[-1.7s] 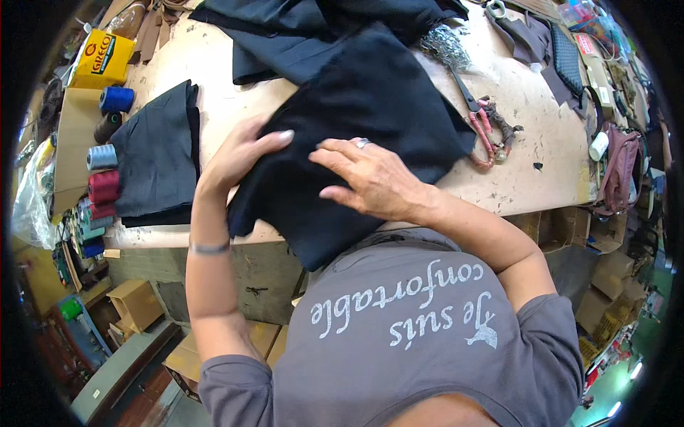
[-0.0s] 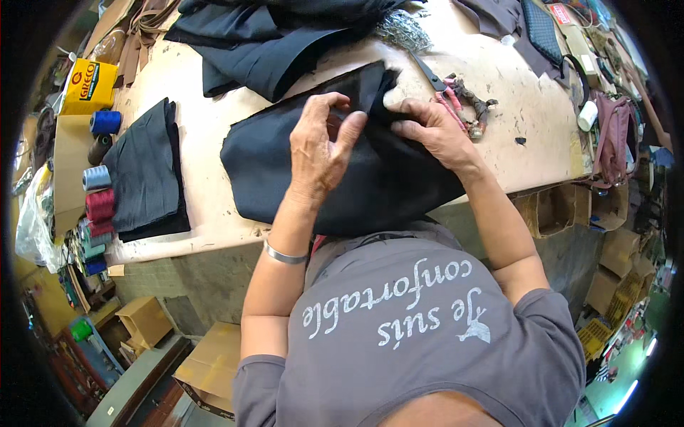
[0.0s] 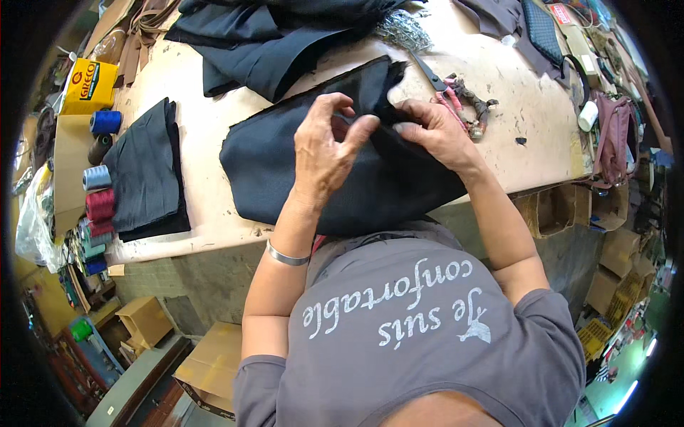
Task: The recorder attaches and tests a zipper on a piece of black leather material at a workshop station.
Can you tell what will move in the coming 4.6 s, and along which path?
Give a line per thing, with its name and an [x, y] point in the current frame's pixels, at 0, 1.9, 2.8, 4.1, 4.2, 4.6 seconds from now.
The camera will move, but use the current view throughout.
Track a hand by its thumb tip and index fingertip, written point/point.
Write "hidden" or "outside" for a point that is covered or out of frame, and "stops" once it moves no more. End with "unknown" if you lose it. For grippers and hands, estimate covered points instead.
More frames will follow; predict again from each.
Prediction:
black fabric panels with a shiny octagonal patch: [347, 165] [264, 14] [298, 161] [318, 166] [321, 165] [326, 166]
left hand: [367, 122]/[348, 105] [221, 109]/[238, 74] [207, 257]/[236, 251] [242, 137]/[235, 134] [244, 137]/[235, 135] [254, 140]/[241, 133]

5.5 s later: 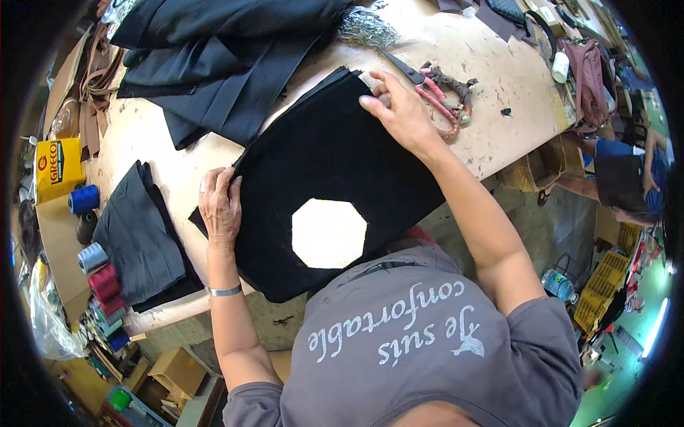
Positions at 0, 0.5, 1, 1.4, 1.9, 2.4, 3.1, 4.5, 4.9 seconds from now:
black fabric panels with a shiny octagonal patch: [324, 189] [323, 189] [327, 183] [330, 173] [329, 166] [328, 167] [330, 165] stops
left hand: [236, 177]/[232, 169] [240, 183]/[235, 177] [283, 143]/[270, 132] [294, 121]/[290, 117] [289, 122]/[285, 117] [289, 123]/[285, 117] [304, 115]/[300, 102] [315, 95]/[312, 89] [308, 94]/[306, 91]
right hand: [366, 103]/[375, 74] [357, 87]/[361, 76] [347, 88]/[352, 68] [349, 100]/[352, 68] [349, 112]/[349, 96] [360, 125]/[356, 115] [359, 118]/[356, 100] [356, 109]/[358, 102] [367, 124]/[367, 113]

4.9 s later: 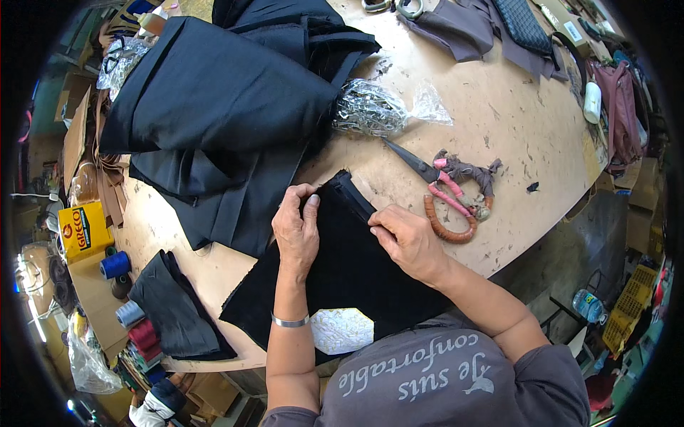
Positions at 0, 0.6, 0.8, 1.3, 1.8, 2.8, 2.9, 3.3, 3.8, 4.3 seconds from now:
black fabric panels with a shiny octagonal patch: [342, 278] [341, 280] [341, 280] [341, 281] [341, 279] [332, 279] [332, 280] [325, 280] stops
left hand: [313, 195]/[310, 191] [307, 204]/[306, 200] [305, 223]/[304, 218] [315, 220]/[314, 213] [311, 204]/[307, 197] unknown
right hand: [376, 229]/[374, 219] [373, 237]/[373, 227] [373, 236]/[371, 215] [367, 250]/[364, 229] [380, 274]/[382, 251] [384, 277]/[410, 255] [384, 277]/[409, 255] [388, 272]/[406, 253] [386, 275]/[413, 256] [372, 258]/[381, 257]

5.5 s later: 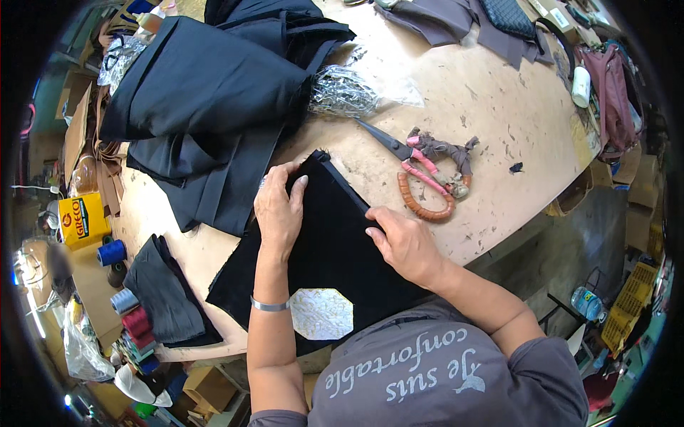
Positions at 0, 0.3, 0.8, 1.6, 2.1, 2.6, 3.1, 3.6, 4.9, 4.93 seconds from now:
left hand: [301, 178]/[293, 168] [301, 179]/[292, 171] [302, 178]/[295, 172] [306, 167]/[298, 165] [304, 169]/[299, 166] [312, 176]/[311, 171] [310, 171]/[306, 166] [315, 178]/[316, 163] [305, 189]/[295, 170] [305, 189]/[295, 171]
right hand: [369, 231]/[373, 214] [371, 231]/[368, 205] [372, 232]/[365, 210] [376, 227]/[367, 202] [378, 227]/[368, 203] [377, 228]/[367, 203] [377, 227]/[368, 203] [379, 228]/[367, 204] [324, 185]/[328, 181] [323, 184]/[328, 180]

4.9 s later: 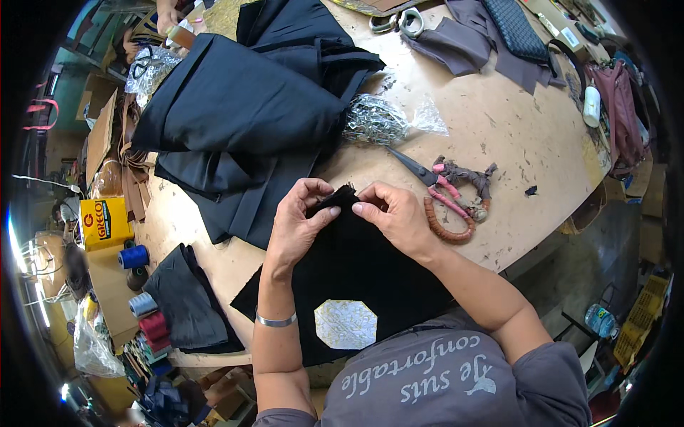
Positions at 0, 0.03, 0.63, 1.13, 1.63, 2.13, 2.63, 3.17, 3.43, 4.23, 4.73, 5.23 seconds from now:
left hand: [339, 210]/[329, 192] [339, 210]/[329, 193] [336, 213]/[326, 202] [332, 214]/[329, 201] [338, 240]/[346, 231] [333, 223]/[329, 211] [336, 206]/[329, 196] [336, 202]/[330, 203] [339, 202]/[329, 207] [340, 204]/[329, 207] [340, 204]/[327, 197] [345, 229]/[349, 218]
right hand: [356, 207]/[359, 203] [356, 206]/[359, 202] [360, 215]/[363, 208] [356, 211]/[360, 205] [366, 227]/[362, 215] [363, 217]/[364, 213] [364, 207]/[367, 204] [362, 209]/[367, 207] [362, 210]/[366, 208] [363, 215]/[365, 207] [361, 211]/[363, 204] [371, 221]/[369, 211]

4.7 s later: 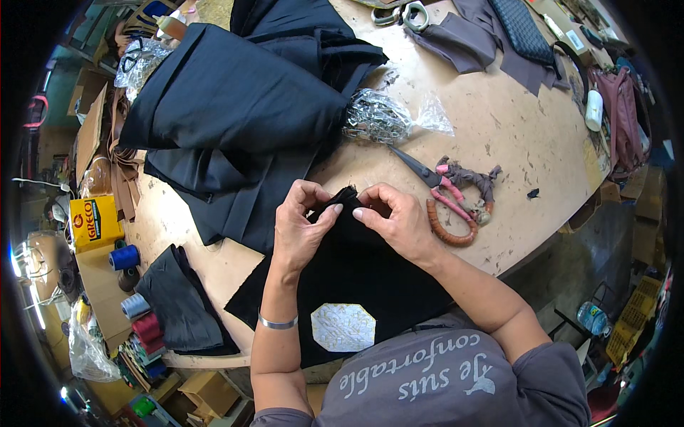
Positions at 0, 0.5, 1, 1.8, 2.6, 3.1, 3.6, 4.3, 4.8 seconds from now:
black fabric panels with a shiny octagonal patch: [343, 278] [344, 284] [348, 292] [352, 302] [354, 291] [346, 276] stops
left hand: [339, 205]/[325, 198] [344, 232]/[349, 221] [356, 250]/[366, 247] [373, 274]/[383, 269] [357, 244]/[361, 235] [351, 200]/[340, 192] stops
right hand: [361, 213]/[363, 205] [371, 223]/[369, 213] [373, 230]/[377, 215] [388, 245]/[391, 229] [383, 234]/[384, 227] [370, 204]/[373, 205] stops

